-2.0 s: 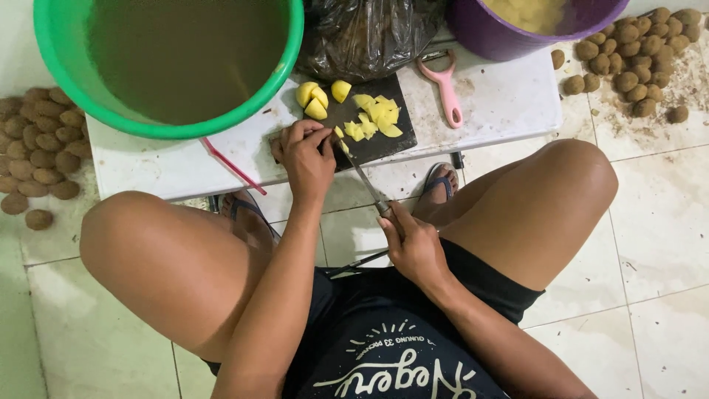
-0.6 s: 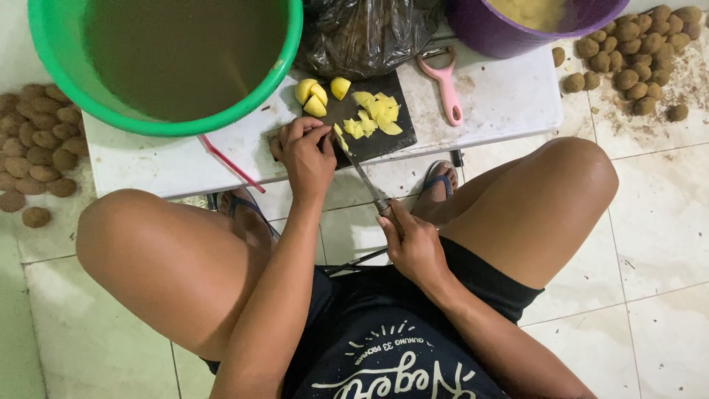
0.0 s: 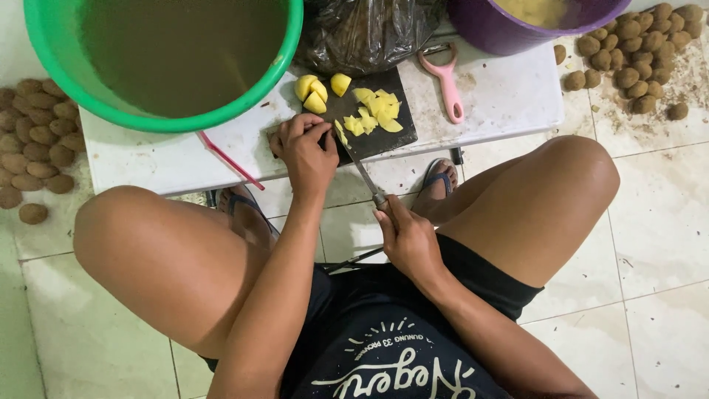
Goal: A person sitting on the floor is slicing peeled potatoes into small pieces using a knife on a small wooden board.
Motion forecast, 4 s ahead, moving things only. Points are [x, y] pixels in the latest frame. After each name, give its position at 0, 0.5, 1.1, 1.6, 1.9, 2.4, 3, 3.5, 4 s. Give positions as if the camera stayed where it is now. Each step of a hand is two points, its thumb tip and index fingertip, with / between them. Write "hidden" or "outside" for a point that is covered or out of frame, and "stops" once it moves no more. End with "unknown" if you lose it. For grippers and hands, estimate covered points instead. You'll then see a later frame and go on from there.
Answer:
kitchen knife with gray handle: [364, 175] [369, 181] [365, 180] [381, 164] [384, 160] [415, 167] [418, 156] [423, 156] [392, 165]
left hand: [330, 129]/[330, 130] [333, 130]/[331, 131] [326, 131]/[328, 126] [326, 131]/[329, 129] [328, 133]/[330, 126] [389, 138]/[383, 122] [375, 140]/[384, 114] [357, 131]/[358, 107] [353, 102]/[349, 83]
right hand: [378, 212]/[386, 195] [383, 220]/[393, 205] [379, 214]/[387, 199] [398, 191]/[393, 187] [397, 194]/[402, 182] [425, 206]/[436, 179] [430, 201]/[443, 174] [434, 203]/[448, 175] [403, 202]/[410, 181]

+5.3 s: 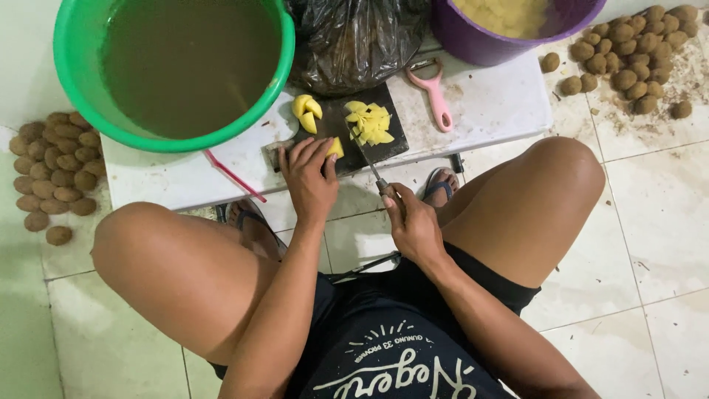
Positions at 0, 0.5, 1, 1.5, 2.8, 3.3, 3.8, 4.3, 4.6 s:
kitchen knife with gray handle: [373, 171] [366, 170] [364, 172] [365, 172] [354, 178] [354, 172] [360, 185] [356, 184] [354, 182]
right hand: [388, 198]/[391, 182] [385, 205]/[387, 189] [380, 207]/[383, 190] [383, 207]/[385, 193] [362, 212]/[367, 194] [361, 203]/[370, 190] [369, 216]/[376, 202] [366, 217]/[374, 201] [361, 214]/[370, 197]

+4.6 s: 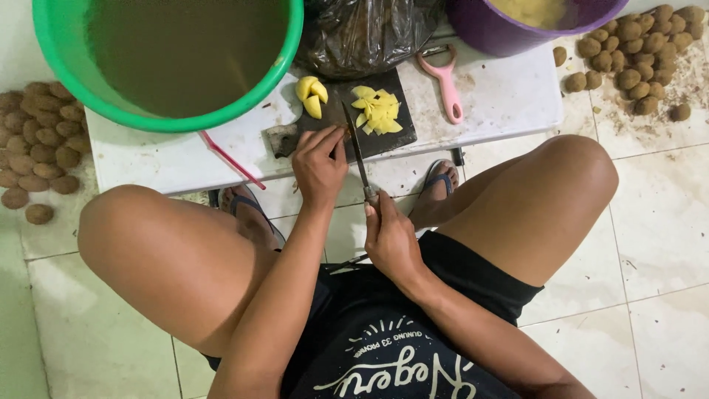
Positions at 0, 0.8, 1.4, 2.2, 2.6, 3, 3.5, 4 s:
kitchen knife with gray handle: [362, 171] [368, 179] [367, 177] [362, 173] [360, 167] [376, 178] [370, 179] [368, 176]
right hand: [369, 204]/[377, 187] [377, 213]/[383, 201] [377, 210]/[383, 196] [367, 208]/[376, 192] [360, 196]/[371, 184] [388, 211]/[392, 199] [380, 214]/[387, 197] [379, 214]/[385, 196]

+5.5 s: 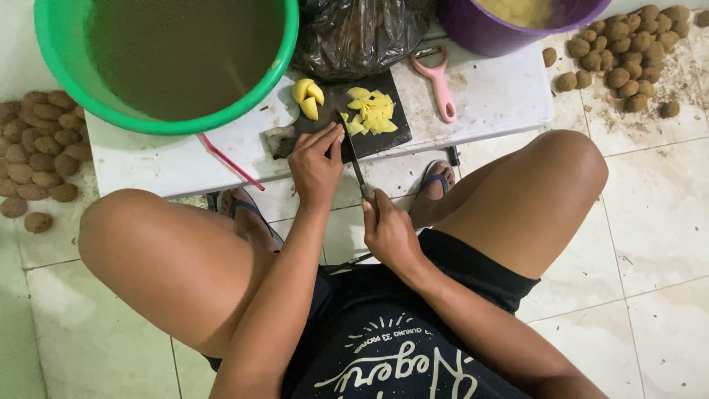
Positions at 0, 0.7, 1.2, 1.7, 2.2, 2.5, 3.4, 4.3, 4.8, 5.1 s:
right hand: [364, 204]/[372, 191] [381, 212]/[387, 199] [374, 214]/[381, 196] [366, 213]/[375, 195] [359, 196]/[369, 183] [358, 195]/[368, 184] [380, 211]/[387, 200] [365, 215]/[374, 197] [361, 198]/[369, 182] [361, 196]/[369, 181]

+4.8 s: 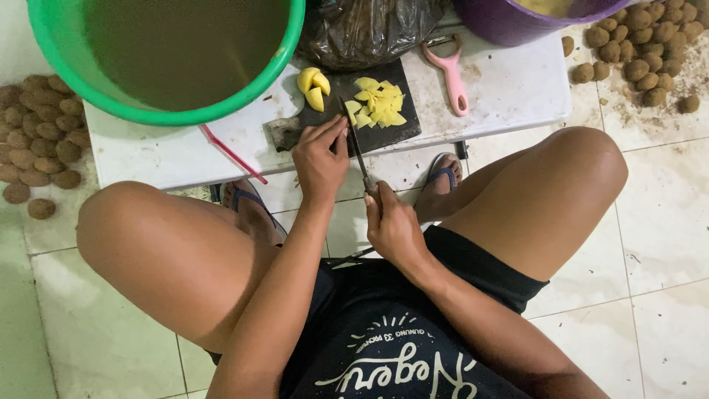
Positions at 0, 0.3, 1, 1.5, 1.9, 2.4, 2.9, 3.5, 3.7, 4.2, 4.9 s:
kitchen knife with gray handle: [362, 166] [362, 163] [380, 167] [375, 166] [378, 166] [370, 171] [367, 172] [365, 168] [363, 165] [376, 176] [367, 176]
right hand: [366, 195]/[375, 178] [366, 192]/[374, 177] [385, 201]/[396, 181] [384, 198]/[392, 183] [389, 198]/[397, 184] [382, 208]/[389, 192] [378, 209]/[385, 191] [370, 201]/[379, 183] [367, 196]/[377, 180] [388, 214]/[394, 204] [374, 212]/[382, 194]

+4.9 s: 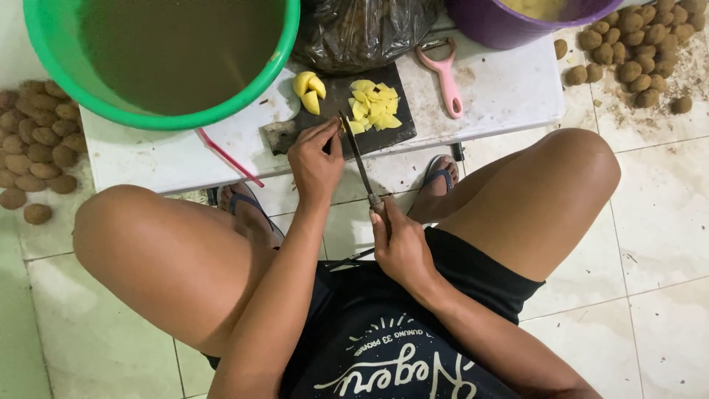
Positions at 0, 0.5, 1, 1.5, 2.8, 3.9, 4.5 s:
right hand: [372, 213]/[380, 196] [361, 199]/[372, 184] [383, 209]/[389, 198] [377, 214]/[382, 198] [382, 206]/[391, 193] [371, 212]/[378, 194] [364, 203]/[373, 187]

